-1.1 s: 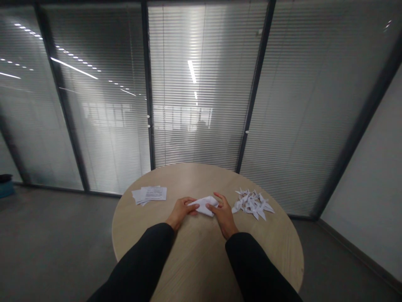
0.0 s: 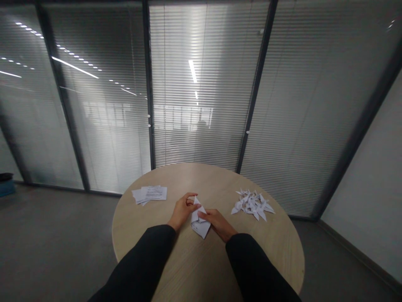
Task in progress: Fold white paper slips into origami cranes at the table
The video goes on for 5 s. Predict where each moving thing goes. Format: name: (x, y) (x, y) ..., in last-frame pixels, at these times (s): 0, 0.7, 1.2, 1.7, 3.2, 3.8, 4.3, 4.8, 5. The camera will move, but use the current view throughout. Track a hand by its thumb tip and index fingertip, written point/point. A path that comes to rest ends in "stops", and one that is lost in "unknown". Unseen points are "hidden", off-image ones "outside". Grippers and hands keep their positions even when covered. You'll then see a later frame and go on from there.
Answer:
left hand: (202, 206)/(198, 196) (203, 203)/(200, 204) (200, 200)/(202, 203) (198, 197)/(200, 202) (195, 197)/(193, 207) (199, 201)/(197, 209) (203, 204)/(199, 209) stops
right hand: (199, 212)/(196, 218) (196, 218)/(197, 220) (197, 218)/(198, 221) (196, 221)/(198, 223) (196, 222)/(198, 224) (196, 219)/(198, 222) (197, 217)/(198, 221) stops

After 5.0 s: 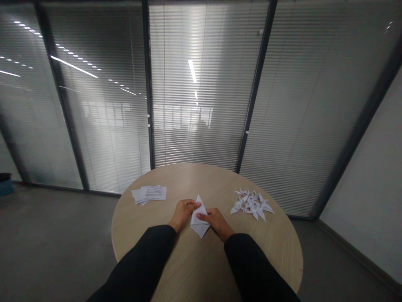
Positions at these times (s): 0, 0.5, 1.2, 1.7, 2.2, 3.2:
partly folded white paper slip: (200, 218) (199, 218) (199, 231) (201, 227) (205, 223) (210, 219)
left hand: (202, 204)/(200, 208) (201, 203)/(199, 209) (207, 215)/(204, 219) (208, 217)/(203, 222) (207, 214)/(204, 223) (206, 215)/(206, 221)
right hand: (196, 214)/(197, 219) (196, 215)/(198, 221) (202, 207)/(203, 213) (207, 202)/(205, 209) (211, 200)/(208, 204) (217, 198)/(214, 202)

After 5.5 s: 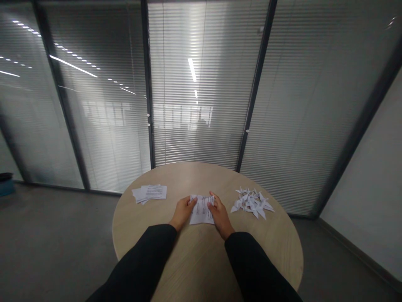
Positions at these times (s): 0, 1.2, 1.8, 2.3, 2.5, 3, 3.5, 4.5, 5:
partly folded white paper slip: (202, 210) (194, 210) (197, 215) (197, 216) (198, 217) stops
right hand: (207, 202)/(210, 192) (204, 209)/(196, 205) (200, 209)/(200, 214) (200, 212)/(201, 214) (200, 212)/(201, 214) (199, 214)/(201, 215) stops

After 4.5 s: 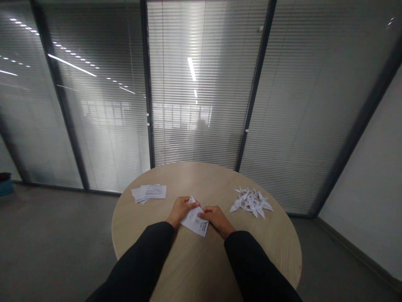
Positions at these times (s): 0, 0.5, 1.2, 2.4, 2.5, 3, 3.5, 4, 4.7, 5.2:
partly folded white paper slip: (195, 219) (195, 219) (202, 212) (198, 201) (198, 200) (200, 200) (204, 203) stops
left hand: (200, 203)/(196, 206) (201, 206)/(196, 204) (196, 198)/(196, 195) (195, 198)/(195, 202) (194, 198)/(195, 202) (199, 201)/(199, 203) (202, 206)/(203, 208) (206, 212)/(204, 208) (204, 214)/(202, 212) (201, 205)/(198, 201)
right hand: (197, 214)/(199, 217) (197, 215)/(199, 217) (205, 204)/(205, 204) (204, 211)/(198, 199) (202, 212)/(197, 202) (201, 205)/(201, 208) (205, 203)/(212, 196) (206, 203)/(212, 191) (202, 206)/(208, 193) (207, 201)/(208, 201)

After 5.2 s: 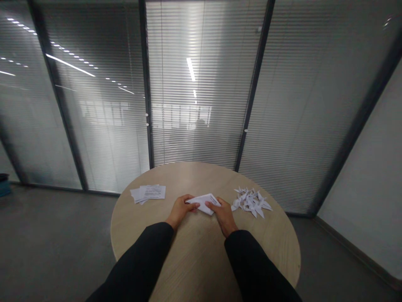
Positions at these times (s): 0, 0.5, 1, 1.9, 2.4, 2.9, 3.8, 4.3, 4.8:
partly folded white paper slip: (205, 203) (206, 204) (208, 204) (202, 210) (200, 210) (198, 215) stops
left hand: (201, 205)/(197, 201) (196, 198)/(193, 195) (195, 203)/(193, 202) (189, 194)/(186, 191) (196, 199)/(197, 199) (198, 202)/(197, 200) (200, 206)/(197, 203) (200, 207)/(198, 202) (199, 202)/(199, 200)
right hand: (206, 201)/(207, 201) (206, 203)/(205, 200) (208, 203)/(207, 201) (201, 212)/(204, 211) (198, 213)/(200, 211) (197, 210)/(198, 214) (197, 213)/(198, 212) (198, 210)/(198, 217) (195, 217)/(195, 217)

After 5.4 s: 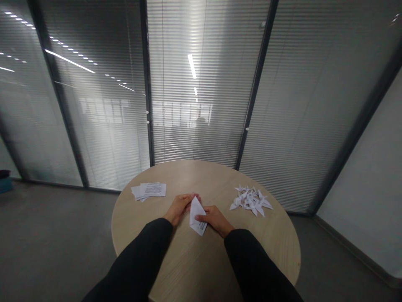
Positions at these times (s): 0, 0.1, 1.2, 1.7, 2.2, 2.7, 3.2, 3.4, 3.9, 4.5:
left hand: (196, 194)/(198, 197) (196, 194)/(198, 197) (195, 193)/(196, 197) (195, 194)/(194, 201) (198, 196)/(197, 201) (203, 205)/(199, 211) (206, 210)/(199, 217) (208, 210)/(201, 217) (205, 207)/(204, 212) (201, 202)/(202, 204)
right hand: (195, 218)/(195, 217) (195, 218)/(195, 217) (194, 214)/(194, 214) (194, 211)/(194, 210) (196, 210)/(196, 209) (202, 201)/(202, 201) (204, 200)/(203, 202) (205, 199)/(204, 202) (202, 203)/(202, 199) (207, 201)/(207, 199)

